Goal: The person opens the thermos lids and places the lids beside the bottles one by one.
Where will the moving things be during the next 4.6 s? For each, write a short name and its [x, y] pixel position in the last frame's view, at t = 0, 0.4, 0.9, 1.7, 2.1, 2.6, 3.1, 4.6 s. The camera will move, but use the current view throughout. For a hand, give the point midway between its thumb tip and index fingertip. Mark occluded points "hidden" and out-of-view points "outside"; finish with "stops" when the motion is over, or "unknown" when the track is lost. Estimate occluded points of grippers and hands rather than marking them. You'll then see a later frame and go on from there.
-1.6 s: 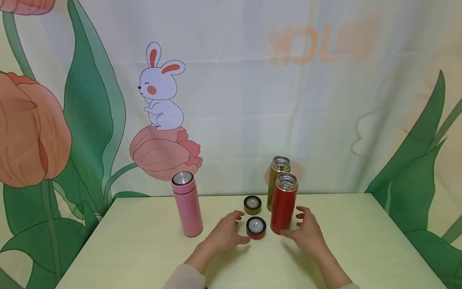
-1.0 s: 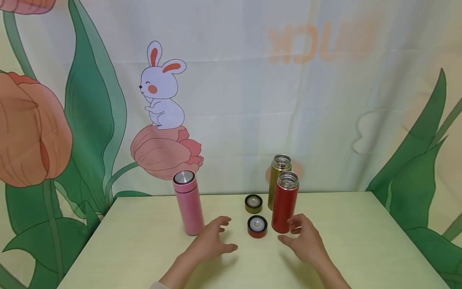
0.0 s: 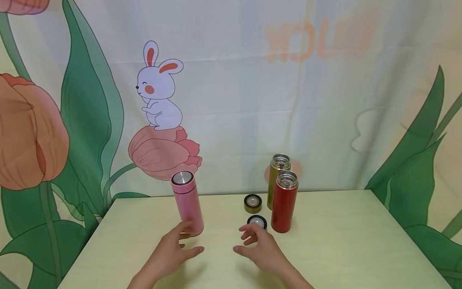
pink thermos bottle: [188, 207] [188, 207] [188, 207] [188, 207] [188, 207] [188, 207] [190, 208] [214, 221]
pink thermos lid with steel top: [183, 181] [183, 181] [183, 181] [183, 181] [183, 181] [183, 181] [185, 181] [214, 192]
left hand: [199, 223] [189, 223] [179, 215] [182, 205] [187, 199] [190, 199] [191, 200] [214, 210]
right hand: [231, 228] [218, 233] [210, 226] [203, 214] [200, 209] [198, 210] [199, 210] [214, 215]

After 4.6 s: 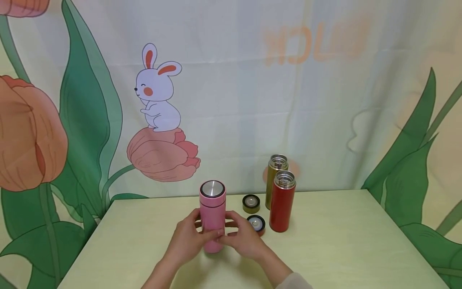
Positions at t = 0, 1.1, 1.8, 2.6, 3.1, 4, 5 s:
pink thermos bottle: [213, 222] [231, 233] [241, 245] [244, 250] stops
pink thermos lid with steel top: [212, 193] [231, 204] [240, 216] [243, 223] stops
left hand: [213, 211] [229, 224] [238, 232] [242, 235] [236, 220] [242, 214] [242, 214]
right hand: [213, 215] [228, 225] [234, 234] [233, 241] [232, 243] stops

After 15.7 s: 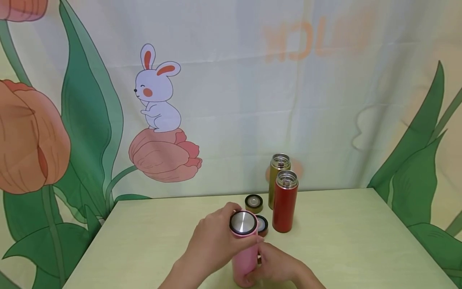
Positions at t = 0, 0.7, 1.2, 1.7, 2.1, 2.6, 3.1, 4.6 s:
left hand: [245, 218] [242, 215] [238, 213] [239, 216] [240, 216] [240, 217] [242, 217] [236, 213]

